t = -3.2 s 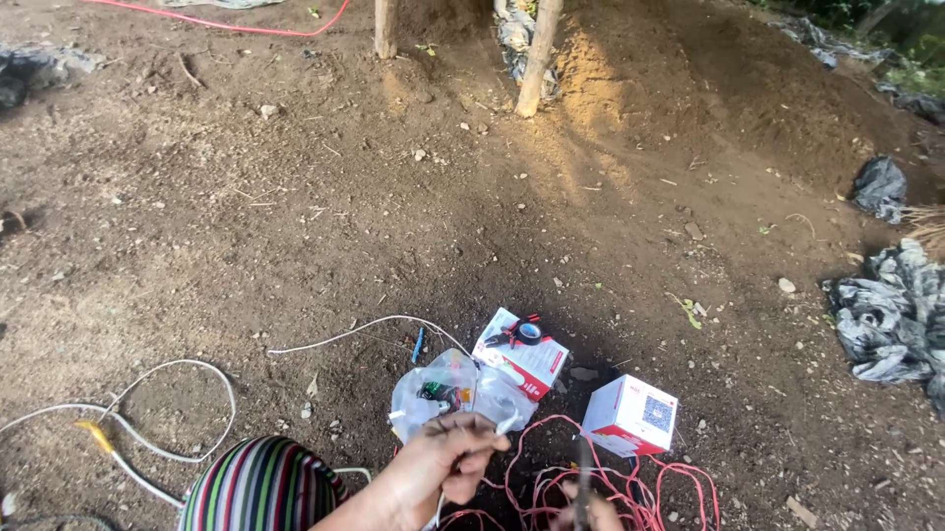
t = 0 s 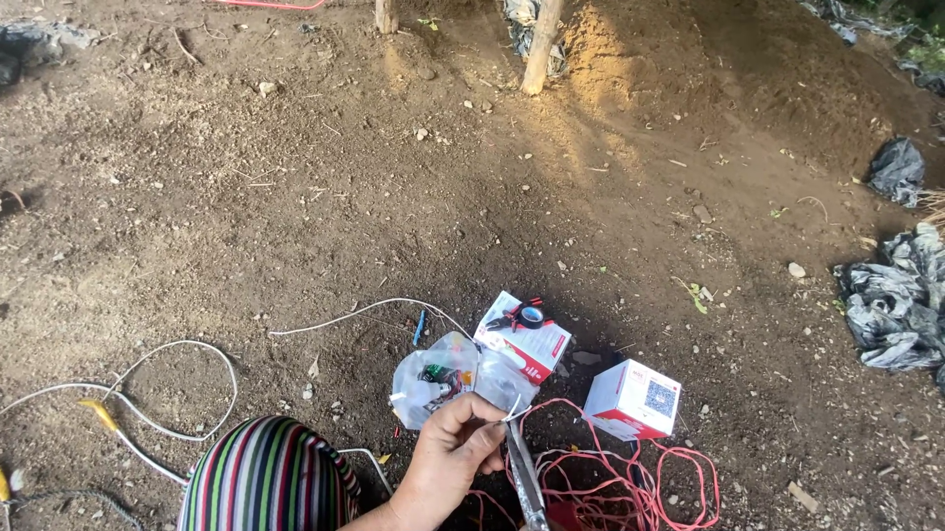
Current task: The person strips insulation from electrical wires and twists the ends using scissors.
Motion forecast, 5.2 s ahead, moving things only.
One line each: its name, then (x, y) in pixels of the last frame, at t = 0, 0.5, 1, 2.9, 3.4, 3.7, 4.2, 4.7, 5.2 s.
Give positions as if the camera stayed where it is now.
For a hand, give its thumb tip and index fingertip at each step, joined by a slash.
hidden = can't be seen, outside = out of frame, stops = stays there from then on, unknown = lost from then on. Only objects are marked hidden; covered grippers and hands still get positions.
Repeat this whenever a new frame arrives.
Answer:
metal scissors with pale green handles: hidden hidden (584, 486) (596, 478) (627, 472) (610, 483) (596, 501) (588, 475) (534, 508)
white electrical cable: (499, 422) (501, 421) (517, 434) hidden (548, 495) (543, 499) (542, 507) (539, 496) (481, 426)
left hand: (501, 432)/(500, 428) (498, 433)/(495, 429) (513, 449)/(507, 450) unknown

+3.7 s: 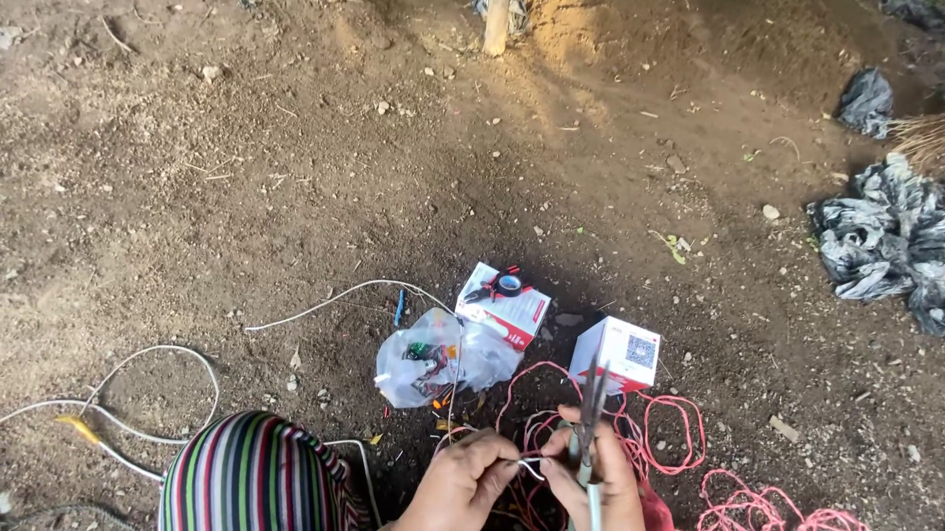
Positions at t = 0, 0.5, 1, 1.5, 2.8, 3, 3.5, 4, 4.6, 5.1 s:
metal scissors with pale green handles: (586, 440) (572, 458) (565, 434) (519, 470) (518, 471) (516, 473) (516, 485) (521, 475) stops
white electrical cable: (521, 462) (521, 469) (518, 459) (457, 397) (466, 405) (463, 411) (463, 430) (465, 409) stops
left hand: (510, 471)/(513, 466) (511, 476)/(515, 480) (506, 456)/(509, 461) (452, 398)/(457, 402) (459, 417)/(465, 419) (454, 413)/(461, 429) (455, 429)/(453, 446) (456, 427)/(452, 428) (459, 430)/(452, 427) (458, 413)/(463, 427)
right hand: (544, 469)/(562, 411) (537, 471)/(547, 414) (533, 466)/(544, 409) (512, 514)/(520, 472) (503, 513)/(531, 459) (506, 518)/(529, 468) (528, 521)/(510, 501) (549, 499)/(532, 468) (514, 518)/(532, 474) (506, 526)/(529, 482)

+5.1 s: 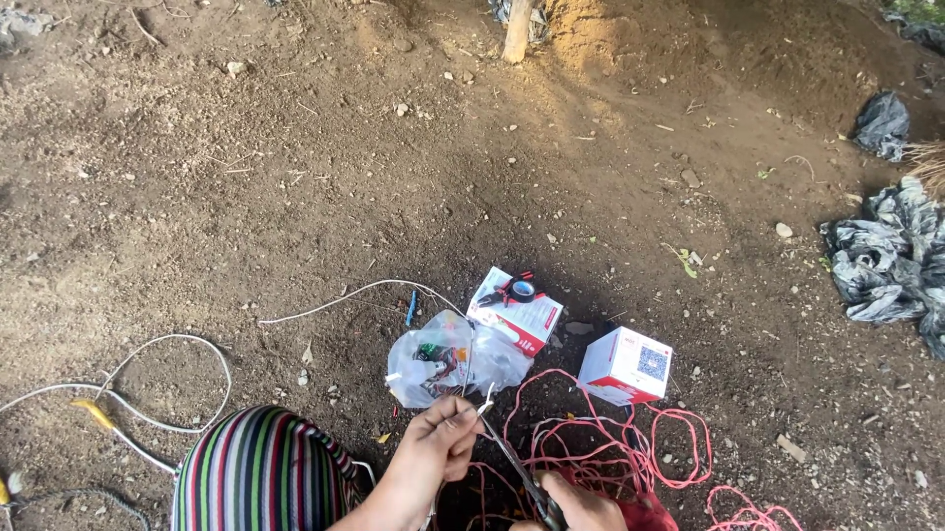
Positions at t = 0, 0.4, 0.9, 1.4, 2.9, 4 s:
metal scissors with pale green handles: (529, 484) (524, 486) (531, 485) (523, 487) (538, 461) (520, 481)
white electrical cable: (478, 412) (478, 419) (476, 416) (433, 393) (515, 458) (467, 390)
left hand: (471, 415)/(475, 429) (467, 420)/(465, 431) (464, 421)/(475, 428) (438, 401)/(436, 407) (509, 460)/(504, 469) (457, 400)/(478, 384)
right hand: (513, 530)/(537, 487) (539, 523)/(527, 503) (517, 527)/(541, 487) (531, 529)/(525, 516) (523, 475)/(556, 422) (527, 524)/(515, 509)

